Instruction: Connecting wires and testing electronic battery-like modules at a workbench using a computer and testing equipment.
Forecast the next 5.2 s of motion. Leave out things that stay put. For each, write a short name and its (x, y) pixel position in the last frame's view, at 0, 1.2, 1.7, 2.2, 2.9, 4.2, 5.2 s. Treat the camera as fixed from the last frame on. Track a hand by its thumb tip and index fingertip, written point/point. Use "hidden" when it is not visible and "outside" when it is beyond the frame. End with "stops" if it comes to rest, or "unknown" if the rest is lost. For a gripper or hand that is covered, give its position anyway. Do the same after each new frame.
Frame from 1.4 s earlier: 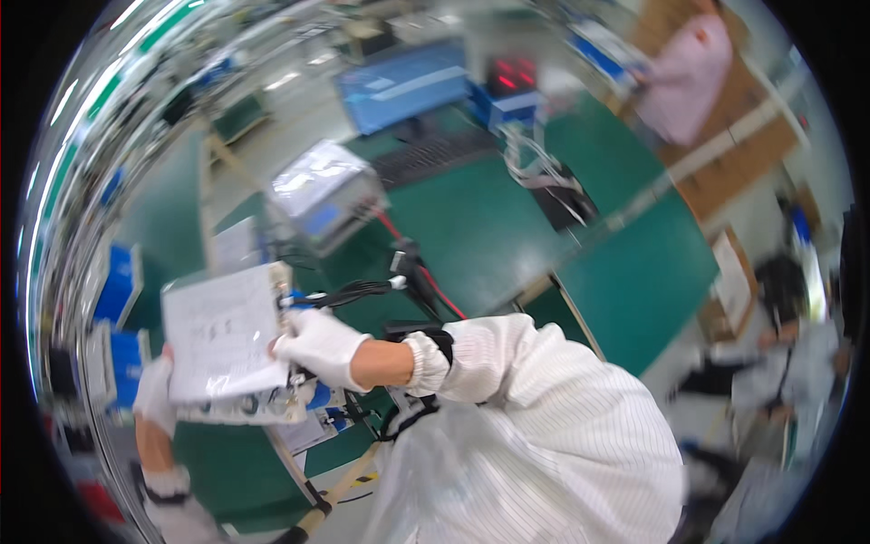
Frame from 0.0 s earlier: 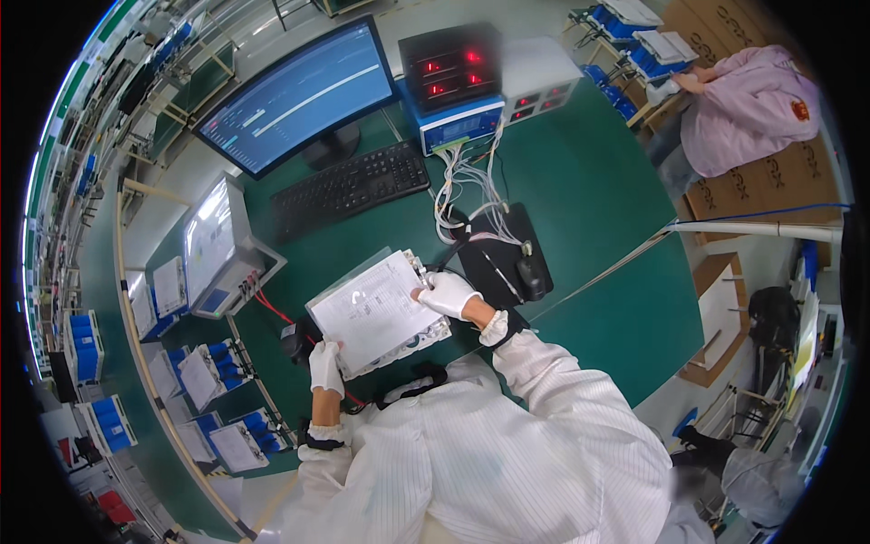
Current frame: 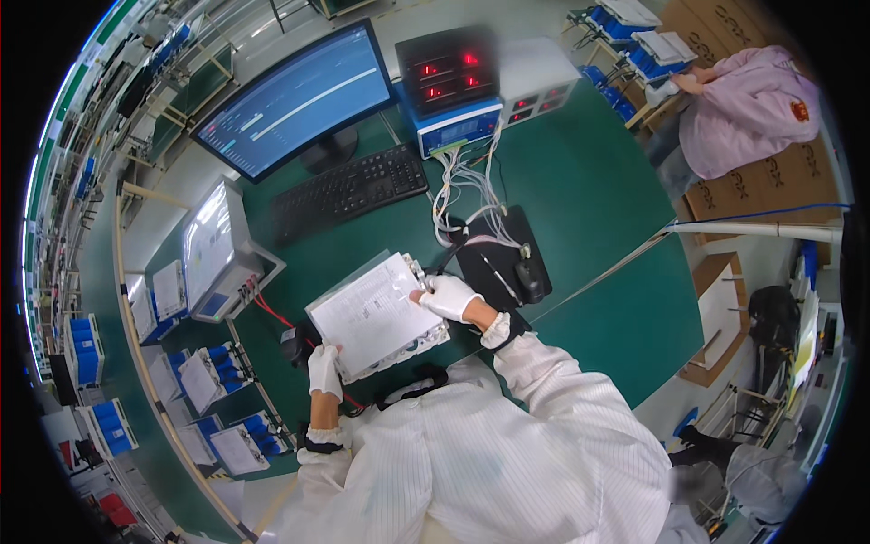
white test cable bundle with connectors: (468, 204) (471, 178) (470, 179) (470, 180) (469, 179) (470, 206) (469, 208)
left hand: (335, 347)/(337, 344) (470, 213)/(469, 219) (470, 210)/(467, 210) (471, 207)/(469, 220) (466, 208)/(466, 214) (490, 257)/(482, 258) (488, 257)/(476, 256)
right hand: (415, 294)/(427, 295) (496, 193)/(492, 182) (495, 189)/(481, 180) (491, 191)/(482, 181) (481, 200)/(475, 188) (509, 234)/(491, 232) (494, 245)/(481, 237)

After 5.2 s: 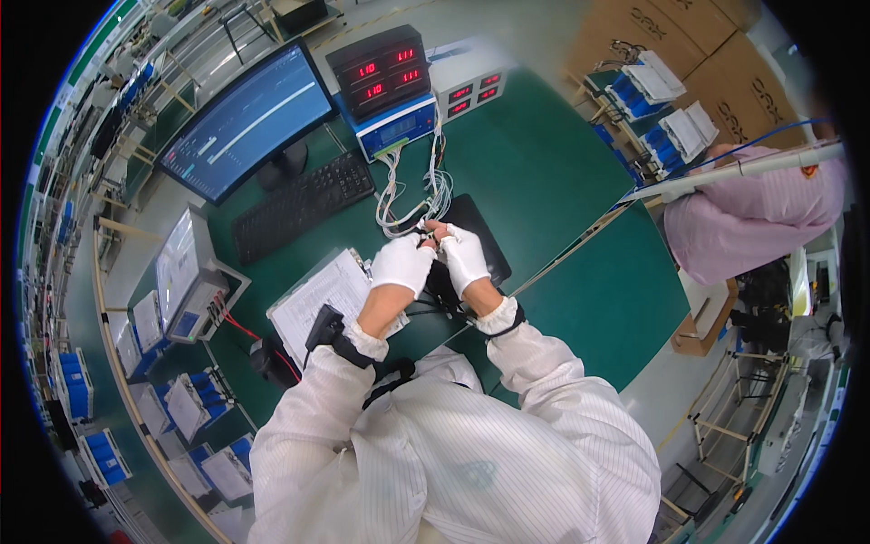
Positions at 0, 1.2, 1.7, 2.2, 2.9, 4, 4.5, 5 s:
black handheld barcode scanner: (269, 359) (267, 372) (280, 373) (272, 361) (266, 367) stops
white test cable bundle with connectors: (413, 201) (391, 202) stops
left hand: (431, 242)/(421, 244) (284, 383)/(274, 376) (294, 393)/(289, 382) (289, 372)/(268, 368) (308, 335)/(288, 332) stops
right hand: (439, 231)/(426, 226) (482, 266)/(484, 242) (482, 264)/(485, 246) (482, 265)/(482, 249) (481, 265)/(482, 247) (483, 264)/(482, 247) (485, 263)/(487, 246) (485, 262)/(491, 244)

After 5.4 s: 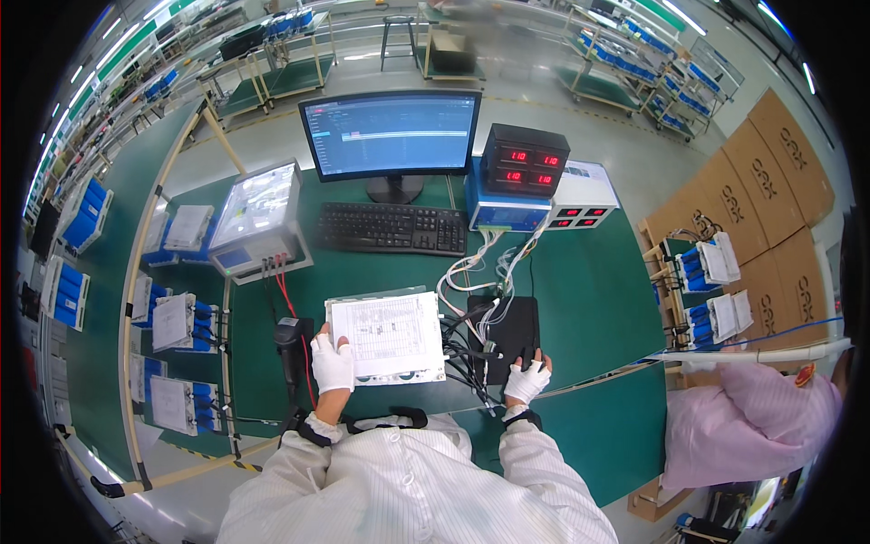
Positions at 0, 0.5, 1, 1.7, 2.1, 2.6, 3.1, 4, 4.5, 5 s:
left hand: (342, 341)/(327, 326) (340, 340)/(326, 325) (341, 340)/(326, 325) (345, 341)/(328, 327) (346, 341)/(329, 327) (344, 340)/(329, 328) (303, 360)/(275, 346) (287, 367)/(286, 358) (285, 369)/(286, 363) (288, 374)/(289, 366)

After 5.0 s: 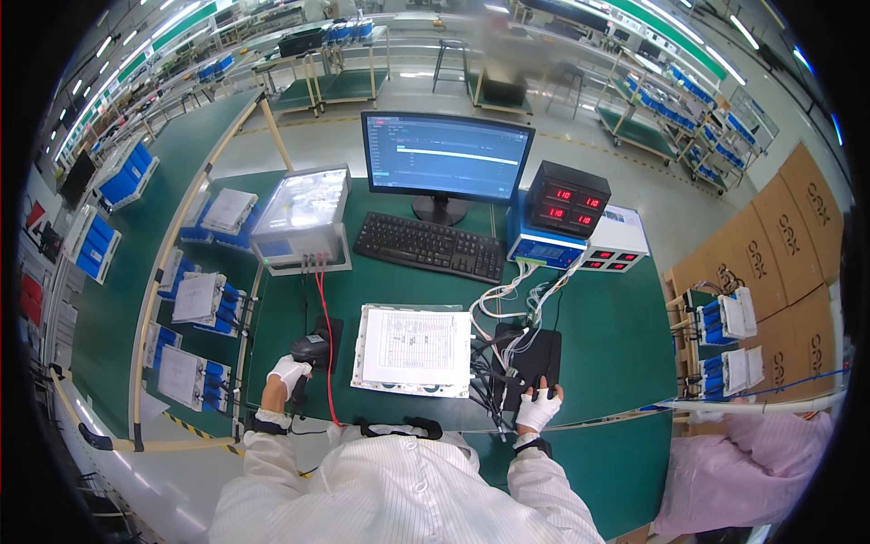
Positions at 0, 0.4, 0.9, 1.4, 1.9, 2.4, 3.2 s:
left hand: (308, 370)/(311, 363) (311, 373)/(315, 366) (315, 352)/(302, 337) (320, 348)/(304, 331) (365, 348)/(354, 334) (366, 347)/(356, 334) (359, 344)/(351, 329)

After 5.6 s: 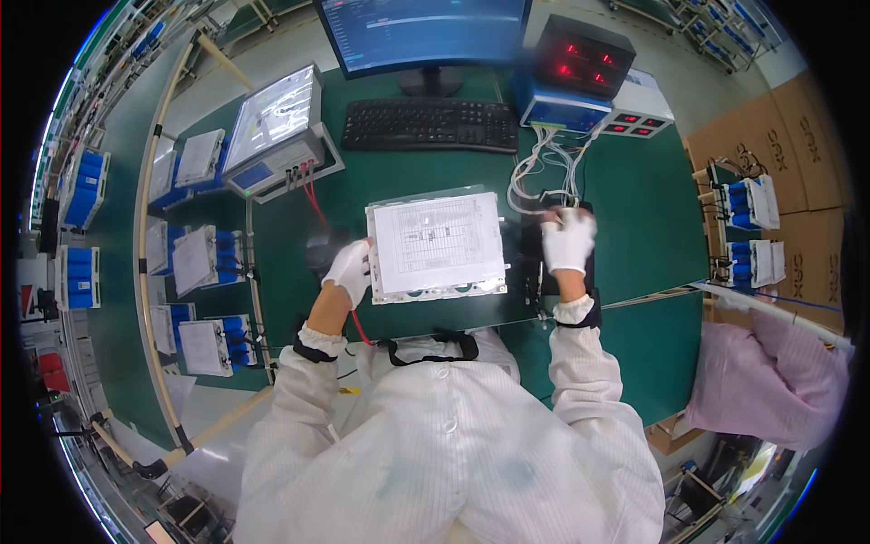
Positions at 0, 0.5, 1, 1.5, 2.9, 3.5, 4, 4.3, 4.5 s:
blue battery module with paper sheet on top: (436, 246) (433, 243) (416, 275) (417, 279) (419, 260) stops
red test lead with clip: (357, 324) (357, 324) (357, 324) (357, 324) (354, 316) (328, 296) (332, 285) (362, 296) (362, 296)
left hand: (366, 242)/(376, 242) (377, 228)/(388, 223) (406, 187)/(402, 197) (440, 202)/(419, 205) (382, 349)/(365, 341) (332, 328)/(351, 319) (337, 315)/(355, 310) (339, 340)/(341, 306) (314, 336)/(306, 329)
right hand: (550, 216)/(563, 214) (489, 227)/(494, 243) (413, 331)/(422, 327) (405, 375)/(409, 342) (418, 356)/(416, 359) (420, 353)/(417, 358) (420, 353)/(418, 359) (419, 358)/(418, 365) (417, 363)/(418, 371)

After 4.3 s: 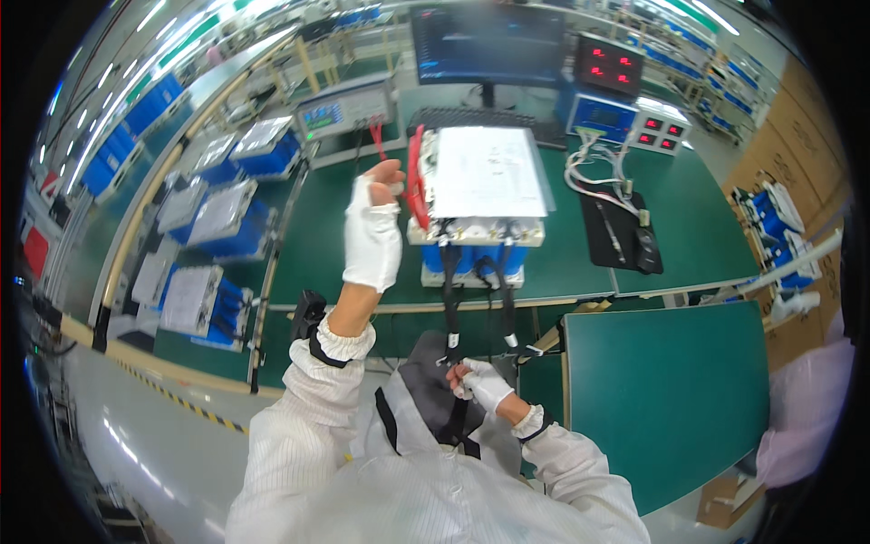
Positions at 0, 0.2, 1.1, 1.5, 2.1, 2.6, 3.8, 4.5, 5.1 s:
black test lead with clip: hidden hidden (367, 387) (383, 384) (393, 387) (397, 381) (395, 381) (398, 381) (385, 372)
left hand: (381, 190)/(390, 180) (330, 274)/(322, 266) (363, 371)/(358, 358) (381, 365)/(380, 351) (381, 364)/(387, 360) (386, 368)/(390, 364) (388, 365)/(388, 353) (384, 355)/(391, 353) (371, 347)/(382, 348)
right hand: (456, 368)/(453, 379) (453, 370)/(452, 385) (449, 371)/(443, 384) (438, 373)/(434, 389) (431, 384)/(433, 390) (443, 378)/(444, 380) (637, 252)/(649, 238) (584, 322)/(595, 312) (442, 390)/(439, 398)

